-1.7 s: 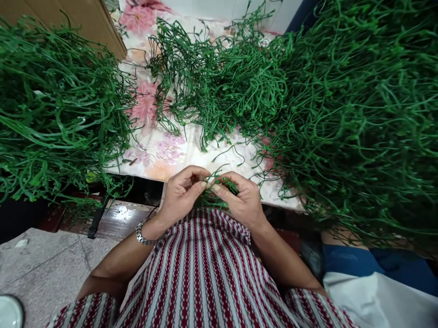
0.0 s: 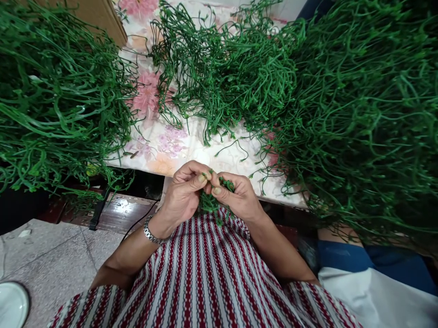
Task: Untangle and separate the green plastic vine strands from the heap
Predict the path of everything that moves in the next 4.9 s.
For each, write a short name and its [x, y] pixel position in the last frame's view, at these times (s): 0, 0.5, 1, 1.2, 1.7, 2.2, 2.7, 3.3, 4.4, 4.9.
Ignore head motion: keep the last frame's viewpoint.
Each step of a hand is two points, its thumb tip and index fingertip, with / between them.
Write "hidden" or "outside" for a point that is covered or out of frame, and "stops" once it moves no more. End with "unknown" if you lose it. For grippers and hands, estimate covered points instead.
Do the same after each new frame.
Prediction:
tangled bunch of green plastic vine strands: [211, 200] [209, 189] [204, 188] [206, 186] [208, 196] [205, 199] [207, 198] [207, 187] [206, 199] [201, 201]
small bundle of green plastic vine strands: [228, 185] [266, 179] [224, 181] [228, 179] [234, 182] [230, 179] [227, 181] [232, 172] [237, 175] [267, 174]
left hand: [210, 175]/[208, 177] [200, 161]/[197, 164] [213, 160]/[210, 163] [206, 163]/[206, 149] [211, 178]/[206, 179] [213, 192]/[206, 190] [209, 196]/[200, 191] [221, 167]/[215, 172] [214, 173]/[198, 192] [194, 160]/[186, 176]
right hand: [210, 188]/[214, 193] [248, 171]/[239, 175] [208, 183]/[206, 178] [211, 179]/[211, 179] [216, 180]/[215, 185] [218, 182]/[215, 186] [211, 183]/[214, 188] [211, 174]/[219, 177] [219, 185]/[225, 192] [253, 180]/[247, 191]

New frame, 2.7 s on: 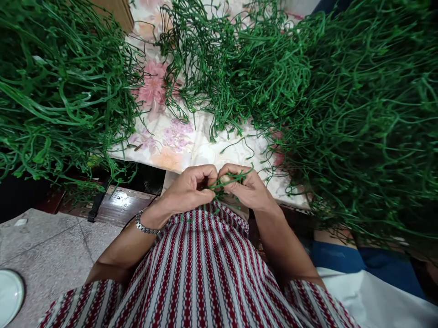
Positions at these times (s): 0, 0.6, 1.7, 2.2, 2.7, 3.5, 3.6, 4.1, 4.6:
tangled bunch of green plastic vine strands: [214, 195] [215, 184] [215, 196] [211, 198] [210, 192] [209, 195] stops
small bundle of green plastic vine strands: [235, 179] [241, 170] [248, 173] [280, 173] [261, 176] [238, 179] stops
left hand: [216, 193]/[207, 188] [232, 164]/[224, 169] [225, 170]/[205, 188] [206, 156]/[195, 172] [225, 161]/[224, 160] [219, 157]/[222, 148] [219, 159]/[224, 148] [224, 172]/[226, 156] [231, 177]/[213, 182]
right hand: [220, 180]/[221, 185] [219, 171]/[227, 174] [230, 182]/[234, 190] [267, 179]/[256, 190] unknown

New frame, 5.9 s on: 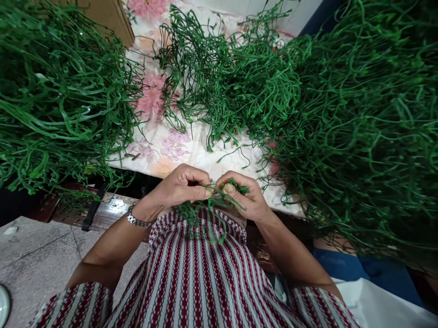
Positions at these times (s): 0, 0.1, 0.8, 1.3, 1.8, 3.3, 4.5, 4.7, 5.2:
tangled bunch of green plastic vine strands: [204, 208] [204, 208] [209, 216] [212, 196] [206, 200] [188, 192] [208, 188] [211, 187] [215, 188]
left hand: [214, 194]/[202, 199] [218, 192]/[203, 197] [213, 187]/[199, 197] [218, 180]/[202, 190] [220, 175]/[215, 184] [185, 132]/[185, 152] [203, 185]/[202, 169] [212, 178]/[219, 184] [212, 181]/[213, 184]
right hand: [221, 187]/[217, 192] [216, 190]/[215, 192] [217, 203]/[219, 207] [218, 182]/[220, 188] [210, 187]/[209, 188] unknown

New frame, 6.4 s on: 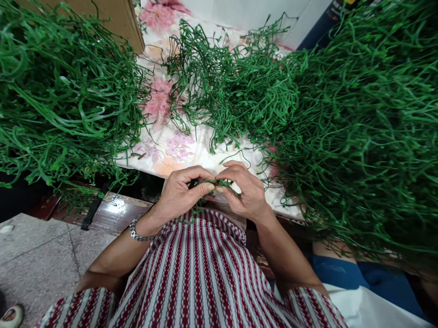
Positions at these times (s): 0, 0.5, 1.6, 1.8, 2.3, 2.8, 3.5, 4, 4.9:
tangled bunch of green plastic vine strands: [207, 190] [198, 203] [199, 191] [202, 191] [202, 200] [198, 203] [195, 203] [197, 190] [200, 185]
few green plastic vine strands: hidden hidden [242, 171] [228, 174] [225, 187] [215, 188] [205, 186] hidden hidden
left hand: [216, 185]/[215, 185] [207, 190]/[203, 195] [212, 168]/[211, 171] [213, 173]/[213, 174] [217, 185]/[212, 187] [210, 173]/[203, 179] [207, 161]/[201, 173] [206, 166]/[201, 173] [211, 152]/[204, 157]
right hand: [217, 189]/[215, 181] [219, 195]/[217, 194] [238, 172]/[229, 169] [213, 187]/[212, 169] [208, 191]/[221, 197] [205, 191]/[204, 197] [202, 190]/[213, 202] [248, 167]/[238, 175] [222, 179]/[221, 180]

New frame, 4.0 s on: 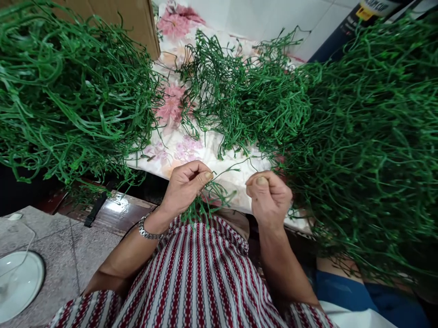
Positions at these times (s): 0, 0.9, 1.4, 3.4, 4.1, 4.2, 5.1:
tangled bunch of green plastic vine strands: [205, 198] [208, 192] [207, 195] [211, 197] [209, 197] [211, 196] [220, 192]
few green plastic vine strands: hidden hidden hidden hidden [265, 189] [279, 190] [240, 190]
left hand: [216, 173]/[210, 180] [220, 160]/[213, 165] [221, 169]/[216, 172] [228, 169]/[220, 175] [226, 158]/[216, 164] [233, 164]/[225, 170] [223, 190]/[219, 184]
right hand: [258, 177]/[246, 185] [230, 188]/[229, 189] [216, 177]/[216, 177] unknown

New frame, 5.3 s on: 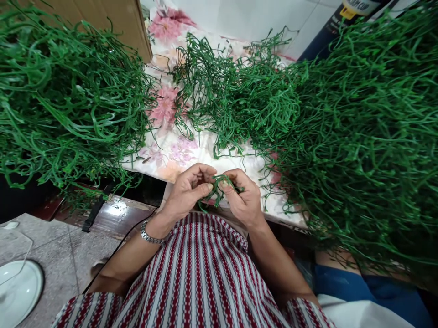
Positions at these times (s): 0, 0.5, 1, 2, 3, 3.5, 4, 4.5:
tangled bunch of green plastic vine strands: [214, 190] [212, 196] [205, 204] [203, 243] [207, 205] [210, 204] [210, 198] [216, 196]
few green plastic vine strands: [234, 187] [227, 188] [228, 195] [227, 231] [232, 193] [231, 197] [229, 193] [226, 193]
left hand: [217, 186]/[215, 177] [213, 188]/[209, 185] [210, 193]/[207, 194] [209, 249]/[188, 235] [216, 193]/[208, 197] [217, 184]/[216, 181] [222, 183]/[219, 184] [219, 188]/[215, 183]
right hand: [221, 181]/[221, 183] [213, 188]/[215, 187] [218, 192]/[222, 197] [220, 243]/[228, 244] [219, 196]/[216, 188] [213, 195]/[213, 188] [221, 192]/[220, 192] [222, 191]/[217, 188]

